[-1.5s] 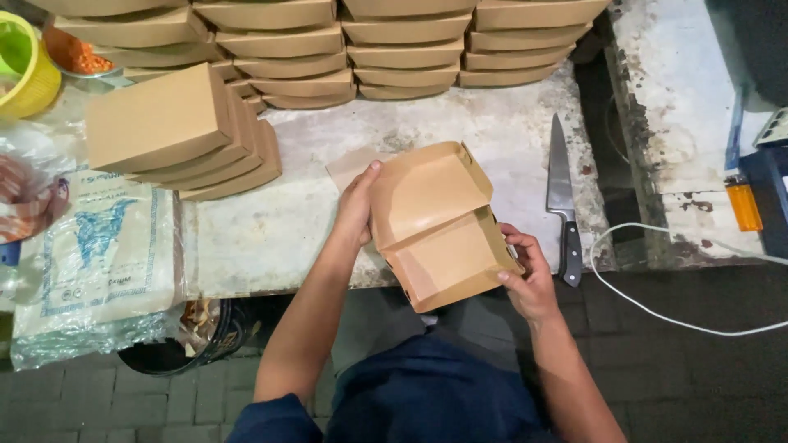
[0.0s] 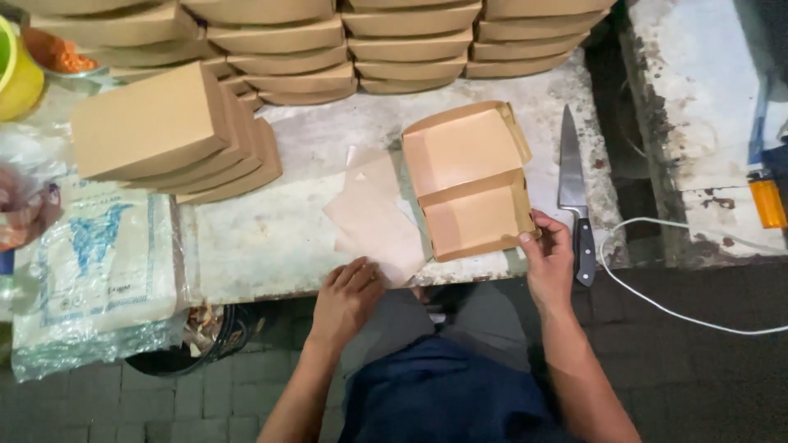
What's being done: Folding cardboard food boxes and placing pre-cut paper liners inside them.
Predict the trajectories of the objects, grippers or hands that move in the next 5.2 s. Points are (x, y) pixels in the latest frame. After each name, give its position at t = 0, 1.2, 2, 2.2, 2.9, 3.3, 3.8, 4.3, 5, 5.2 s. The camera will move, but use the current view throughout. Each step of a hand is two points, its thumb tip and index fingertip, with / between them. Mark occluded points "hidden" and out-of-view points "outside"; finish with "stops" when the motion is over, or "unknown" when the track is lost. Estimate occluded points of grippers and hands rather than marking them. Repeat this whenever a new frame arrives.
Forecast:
brown cardboard food box: (468, 185) (453, 199) (438, 194) (441, 191) (442, 203) (440, 204) (438, 207) (440, 198) (436, 204) (437, 205)
pre-cut paper liner: (376, 234) (408, 204) (462, 249) (456, 232) (443, 238) (441, 239) (440, 242) (426, 238) (440, 239) (441, 239)
left hand: (386, 290)/(383, 281) (380, 214)/(370, 209) (419, 255)/(423, 271) (402, 241)/(406, 257) (385, 232)/(388, 213) (400, 253)/(384, 237) (403, 246)/(382, 226) (360, 239)/(360, 237) (390, 241)/(388, 239) (391, 242)/(389, 241)
right hand: (523, 234)/(537, 222) (488, 258)/(507, 236) (498, 256)/(513, 234) (494, 257)/(517, 231) (491, 258)/(499, 242) (479, 258)/(506, 215) (484, 253)/(493, 213) (467, 269)/(497, 215) (482, 242)/(496, 237) (483, 241)/(491, 218)

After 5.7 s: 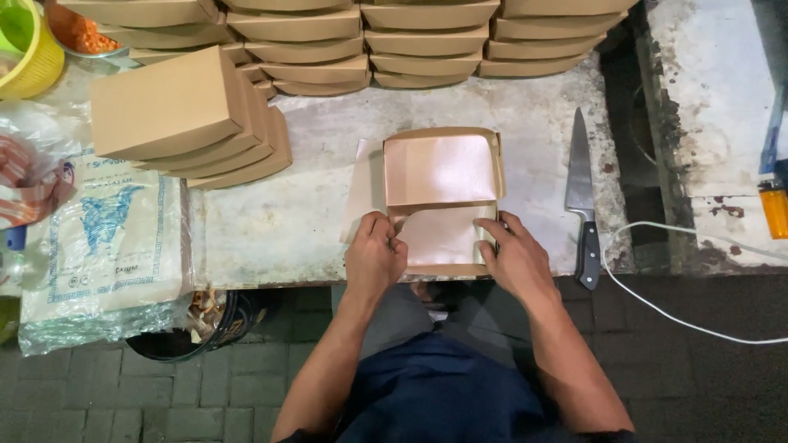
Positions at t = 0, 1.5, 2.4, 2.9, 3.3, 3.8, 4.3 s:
brown cardboard food box: (443, 202) (437, 206) (440, 195) (444, 193) (466, 229) (465, 216) (467, 215)
pre-cut paper liner: (441, 236) (440, 240) (443, 226) (445, 233) (463, 254) hidden hidden
left hand: (395, 244)/(390, 241) (406, 253)/(404, 244) (360, 184)/(359, 178) (385, 188)/(367, 155) (395, 259)/(415, 214) (453, 277)/(436, 215) (453, 281)/(455, 240)
right hand: (483, 246)/(477, 224) (475, 263)/(482, 217) (481, 278)/(507, 224) (482, 263)/(502, 228) (514, 236)/(532, 215) (450, 278)/(460, 241) (455, 281)/(458, 239)

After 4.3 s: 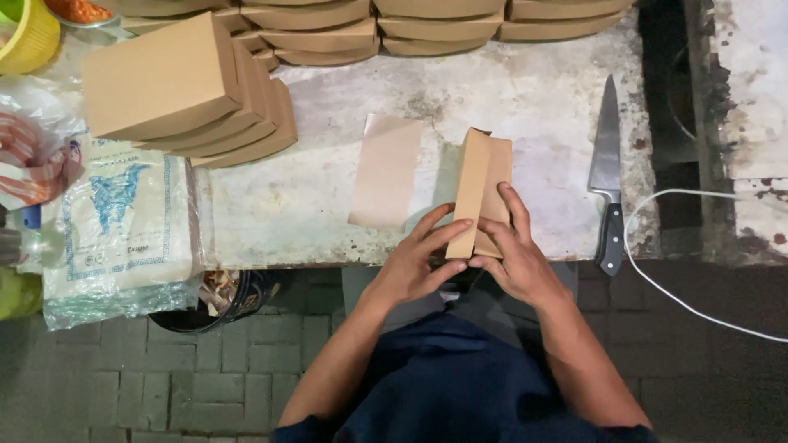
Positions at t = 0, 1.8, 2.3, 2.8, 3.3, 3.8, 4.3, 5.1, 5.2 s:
brown cardboard food box: (483, 194) (145, 54) (131, 54) stops
brown cardboard food box: hidden hidden hidden outside (504, 196) (530, 197) (534, 190) (535, 191) (540, 197)
left hand: (467, 265)/(470, 222) (116, 139)/(64, 57) unknown
right hand: (469, 263)/(473, 220) (506, 236)/(502, 221) (506, 237)/(503, 224) (504, 234)/(516, 210) (538, 234)/(587, 159) (562, 233)/(612, 162) (590, 240)/(602, 160) (593, 226)/(585, 180) (602, 234)/(594, 187)

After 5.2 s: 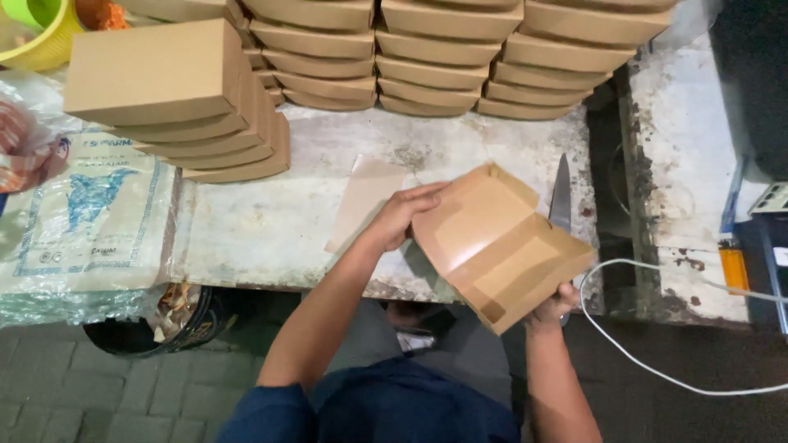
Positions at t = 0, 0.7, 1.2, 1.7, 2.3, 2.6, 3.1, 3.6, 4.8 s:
brown cardboard food box: (499, 246) (510, 230) (484, 217) (471, 205) (471, 209) (471, 210) (473, 220) stops
pre-cut paper liner: (363, 201) (372, 184) (382, 248) (479, 207) (479, 240) (478, 242) (478, 252) stops
left hand: (439, 197)/(444, 181) (382, 190)/(375, 179) (370, 294)/(375, 283) (438, 231)/(464, 224) (447, 270)/(465, 264) (441, 280)/(464, 265) (447, 268)/(441, 259) (442, 277)/(443, 259) (437, 266)/(439, 248)
right hand: (550, 284)/(544, 243) (571, 285)/(566, 243) (527, 278)/(522, 228) (514, 265)/(528, 228) (519, 254)/(526, 222) (515, 255)/(524, 226) (517, 260)/(527, 226) (516, 258)/(510, 236) (513, 272)/(505, 239)

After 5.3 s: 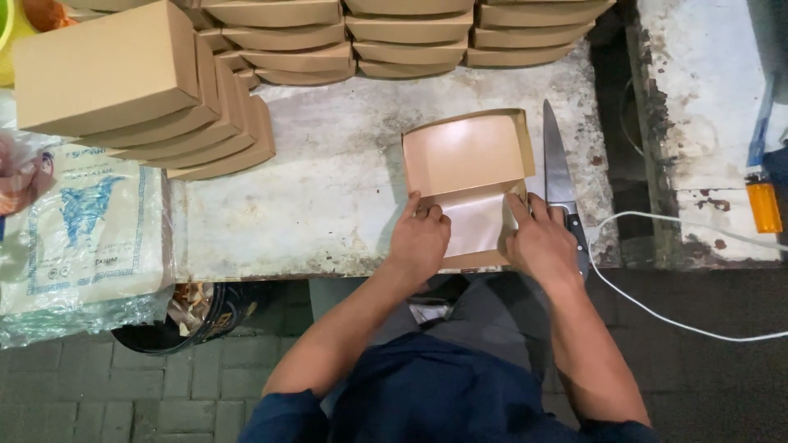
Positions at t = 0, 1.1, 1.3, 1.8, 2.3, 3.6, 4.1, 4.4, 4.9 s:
brown cardboard food box: (470, 188) (477, 216) (479, 213) (483, 211) (479, 202) (467, 207) (441, 238) (376, 239) (9, 60)
left hand: (434, 243)/(439, 224) (413, 244)/(435, 221) (420, 249)/(436, 224) (424, 243)/(443, 220) (428, 236)/(445, 218) (451, 265)/(438, 222) (413, 281)/(417, 252) (354, 273)/(352, 252) (7, 100)/(1, 65)
right hand: (514, 241)/(513, 199) (505, 257)/(541, 194) (509, 240)/(542, 190) (511, 233)/(534, 213) (447, 276)/(465, 267) (518, 237)/(538, 220) (497, 236)/(506, 232) (454, 262)/(454, 240) (466, 237)/(464, 229)

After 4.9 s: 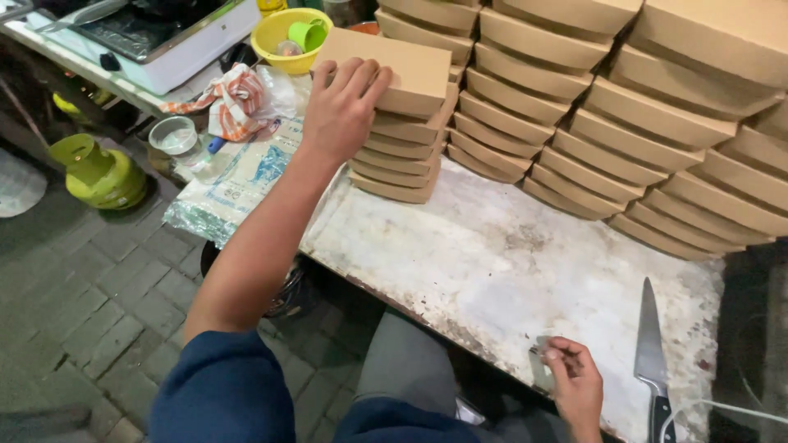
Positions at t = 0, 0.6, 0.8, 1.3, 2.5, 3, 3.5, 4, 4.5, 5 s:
left hand: (367, 87)/(385, 72) (381, 105)/(399, 76) (383, 104)/(402, 75) (465, 71)/(475, 34) unknown
right hand: (553, 351)/(553, 344) (546, 352)/(545, 347) (547, 353)/(545, 347) (545, 354)/(543, 348) (555, 352)/(551, 347) (559, 358)/(558, 353) (556, 348)/(555, 343) (547, 347)/(550, 344) (538, 351)/(538, 345) (527, 350)/(528, 345)

